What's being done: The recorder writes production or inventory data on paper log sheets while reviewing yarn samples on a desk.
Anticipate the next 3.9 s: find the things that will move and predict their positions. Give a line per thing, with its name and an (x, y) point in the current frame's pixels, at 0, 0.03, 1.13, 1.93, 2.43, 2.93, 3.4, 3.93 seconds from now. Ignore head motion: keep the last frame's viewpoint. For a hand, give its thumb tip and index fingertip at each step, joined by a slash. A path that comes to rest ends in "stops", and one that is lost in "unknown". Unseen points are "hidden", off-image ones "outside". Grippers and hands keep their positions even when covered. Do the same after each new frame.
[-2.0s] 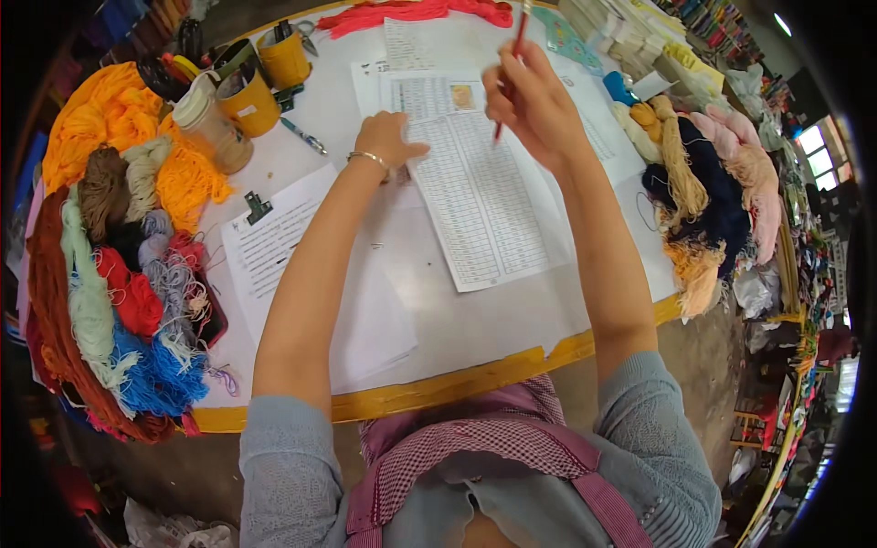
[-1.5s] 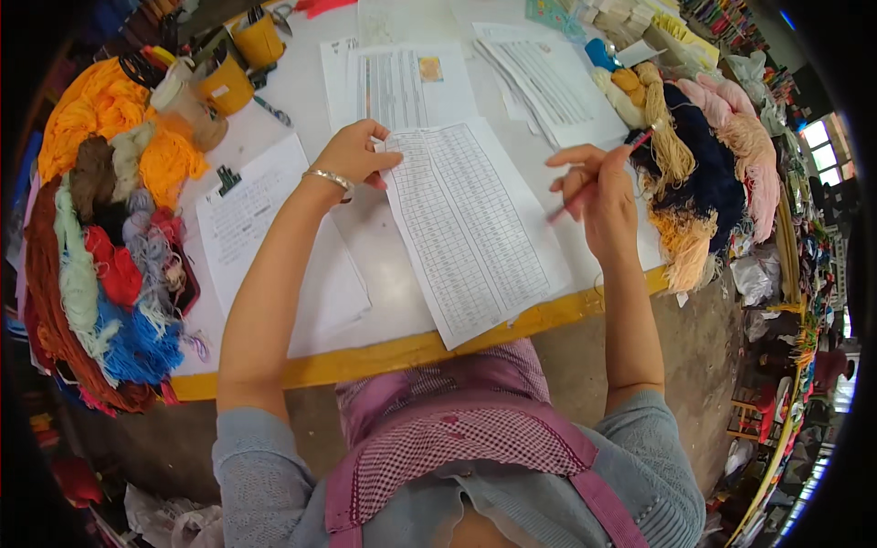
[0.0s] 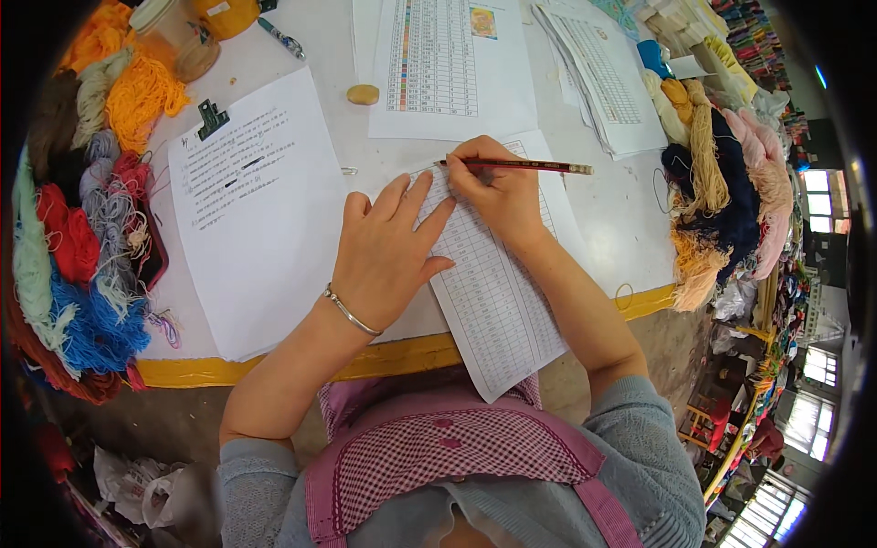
red pencil: (518, 164) (518, 164) (593, 145) (565, 154) (570, 155) (577, 152) (579, 328) (529, 351)
printed grid log sheet: (496, 267) (496, 267) (496, 267) (496, 267) (496, 267) (496, 267) (494, 260) (473, 245)
small round yellow eraser: (362, 95) (362, 95) (362, 95) (362, 95) (362, 95) (362, 95) (375, 92) (318, 80)
right hand: (452, 162)/(457, 161) (452, 163)/(457, 162) (530, 135)/(528, 133) (507, 146)/(511, 145) (513, 145)/(516, 146) (519, 142)/(521, 144) (546, 342)/(556, 293) (533, 335)/(516, 331)

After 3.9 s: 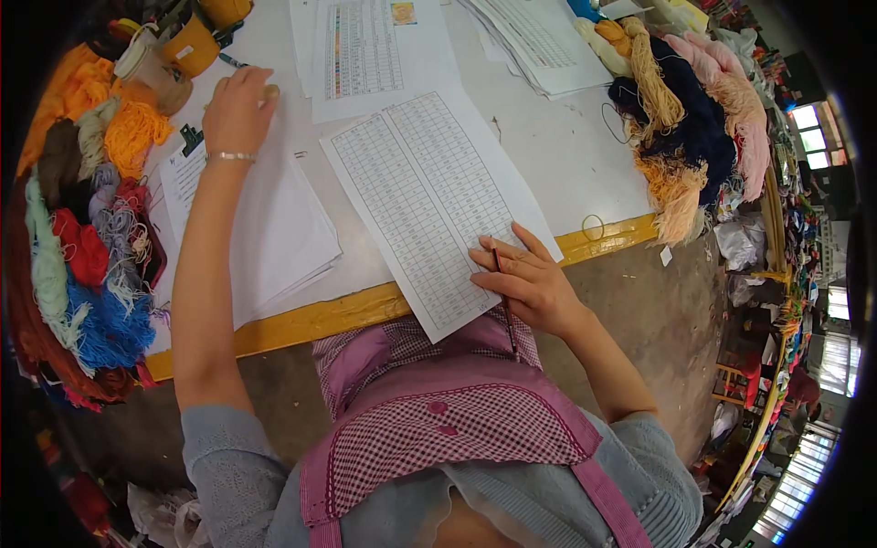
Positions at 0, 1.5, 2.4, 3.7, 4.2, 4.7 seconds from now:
red pencil: (504, 301) (562, 187) (484, 146) (507, 127) stops
left hand: (272, 97)/(274, 78) (383, 284)/(381, 208) (444, 237)/(454, 162) unknown
right hand: (507, 286)/(483, 280) (529, 156)/(519, 152) (463, 139)/(474, 110) (450, 125)/(455, 126) stops

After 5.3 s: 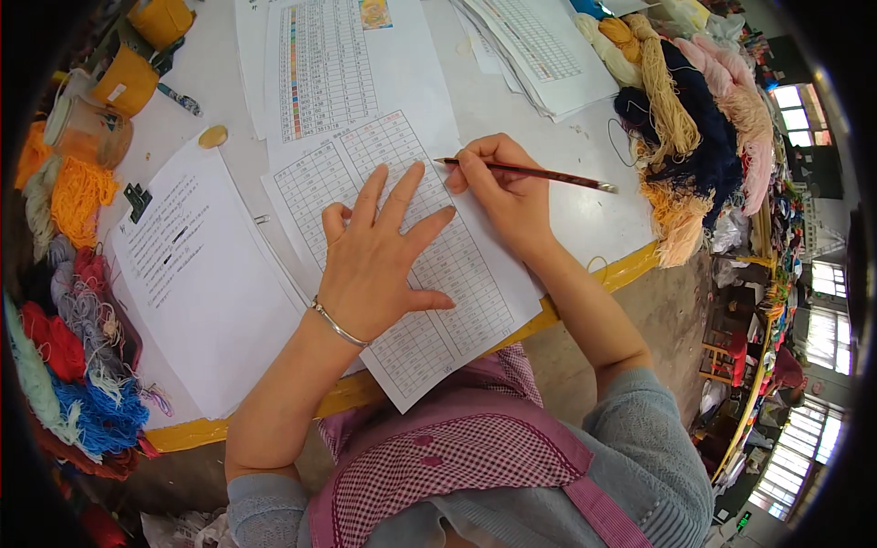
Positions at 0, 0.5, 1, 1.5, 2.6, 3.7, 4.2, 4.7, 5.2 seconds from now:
red pencil: (526, 171) (517, 177) (519, 176) (528, 149) (498, 130) (501, 129) (517, 212) (454, 175) (455, 177)
right hand: (461, 164)/(462, 160) (450, 174)/(454, 173) (452, 175)/(455, 174) (453, 147)/(458, 147) (431, 136)/(438, 134) (444, 118)/(441, 118) (440, 205)/(437, 200) (377, 187)/(385, 185) (383, 187)/(385, 183)

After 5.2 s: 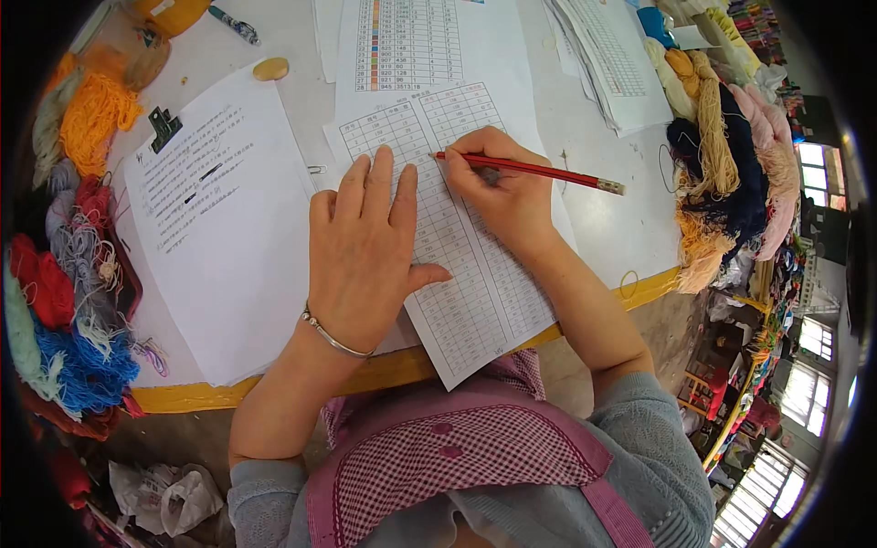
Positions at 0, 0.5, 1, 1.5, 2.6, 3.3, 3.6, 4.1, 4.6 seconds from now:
red pencil: (529, 169) (606, 194) (555, 328) (567, 236) (588, 317) (586, 318) (593, 295) (588, 259) (575, 250)
printed grid log sheet: (447, 222) (447, 222) (451, 214) (447, 202) (449, 213) (449, 213) (455, 206) (444, 201) (448, 195)
left hand: (433, 275)/(410, 174) (431, 267)/(407, 170) (422, 250)/(418, 167) (445, 297)/(466, 210) (430, 296)/(457, 207) unknown
right hand: (453, 162)/(456, 158) (536, 168)/(535, 161) (524, 306)/(530, 277) (546, 210)/(537, 179) (556, 292)/(550, 274) (557, 292)/(554, 274) (576, 260)/(579, 238) (557, 226)/(573, 202) (549, 215)/(558, 208)

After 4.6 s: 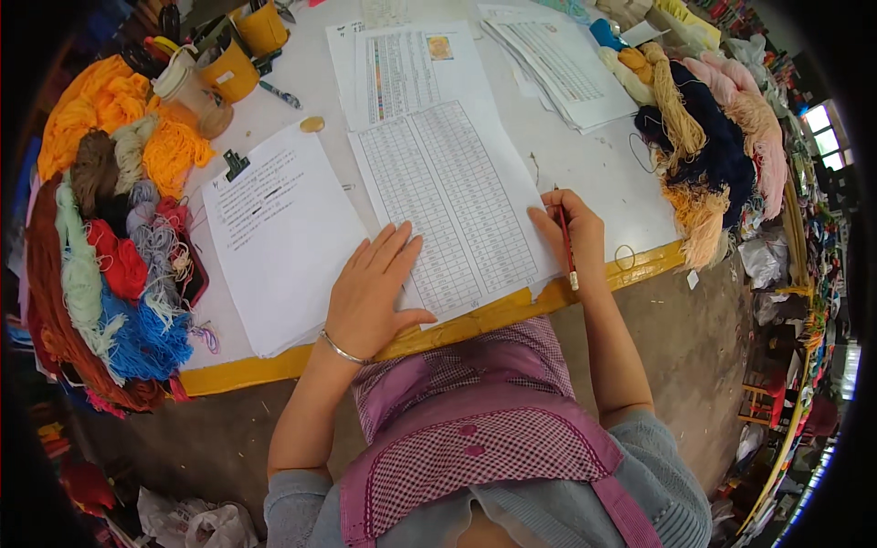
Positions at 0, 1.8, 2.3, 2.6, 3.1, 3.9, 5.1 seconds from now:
red pencil: (566, 240) (593, 208) (557, 208) (455, 230) (403, 249) (397, 179) (292, 137)
printed grid log sheet: (449, 208) (465, 169) (430, 185) (408, 230) (362, 201) hidden (230, 168)
stack of papers with handwritten notes: (284, 236) (302, 235) (245, 235) (308, 252) (308, 252) (288, 268) (304, 258)
dark green binder clip: (236, 166) (240, 164) (159, 170) (239, 170) (243, 175) (223, 190) (249, 172)
left hand: (425, 319)/(416, 242) (250, 256)/(215, 246) (178, 270)/(175, 263) (226, 266)/(235, 264) (251, 254)/(252, 247) (232, 270)/(228, 248) (212, 200)/(214, 169)
right hand: (535, 213)/(543, 207) (553, 182)/(551, 172) (511, 186)/(512, 176) (404, 223)/(407, 215) (378, 237)/(371, 228) (385, 162)/(385, 153) (247, 160)/(251, 149)

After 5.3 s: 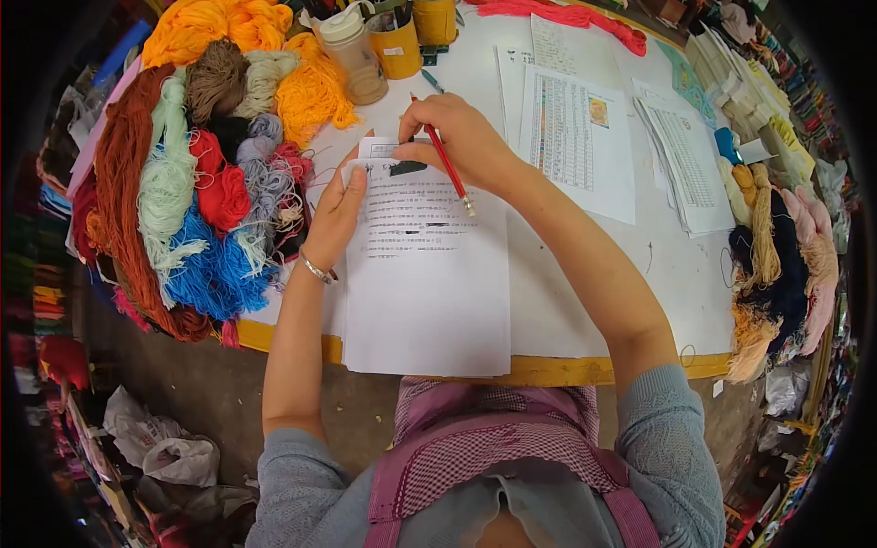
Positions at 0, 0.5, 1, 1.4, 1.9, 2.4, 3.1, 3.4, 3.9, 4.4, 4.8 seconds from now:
red pencil: (444, 156) (439, 157) (442, 145) (429, 125) (419, 126) (411, 126) (420, 121) (422, 119) (436, 101) (412, 109) (483, 159)
dark green binder clip: (407, 164) (407, 165) (411, 165) (402, 152) (398, 155) (394, 157) (392, 156) (391, 157) (395, 136) (386, 149) (380, 147)
left hand: (365, 170)/(371, 145) (365, 169)/(370, 156) (377, 178)/(380, 174) (366, 176)/(369, 172) (363, 180)/(365, 168) (361, 183)/(364, 169) (361, 176)/(363, 167) (360, 177)/(364, 167) (360, 177)/(363, 166) (343, 169)/(359, 165) (336, 170)/(356, 167)
right hand: (401, 150)/(410, 128) (397, 159)/(406, 140) (405, 152)/(406, 140) (393, 139)/(395, 131) (383, 141)/(391, 140) (376, 143)/(392, 146) (379, 141)/(383, 142) (377, 142)/(383, 141) (384, 117)/(391, 118) (371, 133)/(382, 134) (442, 142)/(445, 140)

